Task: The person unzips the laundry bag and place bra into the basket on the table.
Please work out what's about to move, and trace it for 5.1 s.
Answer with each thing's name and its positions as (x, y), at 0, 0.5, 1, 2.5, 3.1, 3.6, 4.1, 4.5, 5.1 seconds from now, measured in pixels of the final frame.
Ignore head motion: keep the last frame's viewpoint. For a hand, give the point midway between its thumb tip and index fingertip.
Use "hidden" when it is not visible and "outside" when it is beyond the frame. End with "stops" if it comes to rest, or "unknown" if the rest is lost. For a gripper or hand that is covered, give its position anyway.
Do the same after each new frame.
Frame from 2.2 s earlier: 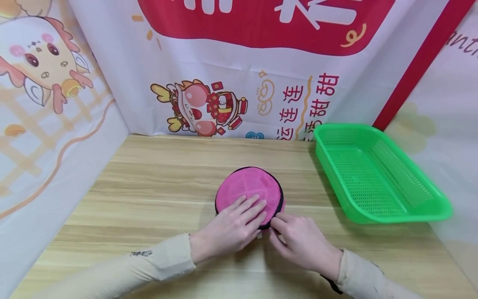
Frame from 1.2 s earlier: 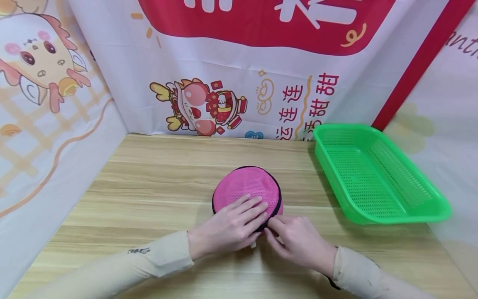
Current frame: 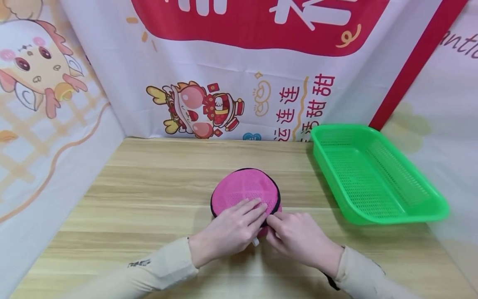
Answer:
left hand: (261, 222) (257, 221) (257, 221) (242, 211) (245, 214) (245, 212) (242, 208) (247, 206) (249, 208)
right hand: (268, 231) (270, 231) (265, 227) (255, 222) (260, 223) (262, 221) (261, 216) (254, 217) (256, 217)

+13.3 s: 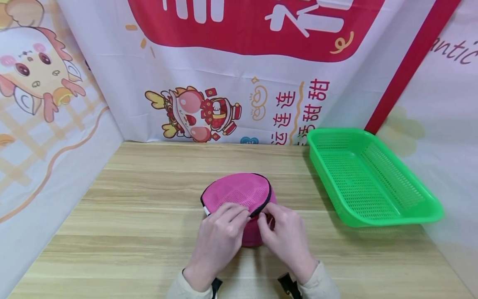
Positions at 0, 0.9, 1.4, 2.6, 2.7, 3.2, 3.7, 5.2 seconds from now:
right hand: (259, 217) (253, 222) (254, 221) (253, 218) (252, 218) (252, 222) (254, 225) (253, 226)

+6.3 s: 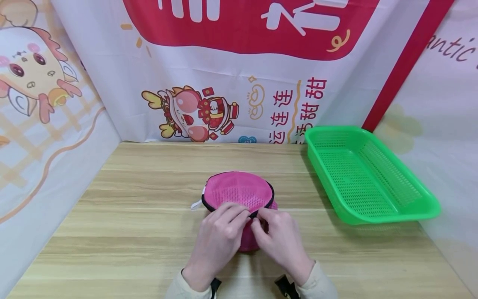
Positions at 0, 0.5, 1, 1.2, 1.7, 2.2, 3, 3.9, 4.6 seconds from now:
right hand: (256, 225) (257, 224) (261, 222) (261, 220) (256, 220) (252, 224) (254, 219) (255, 217) (259, 214)

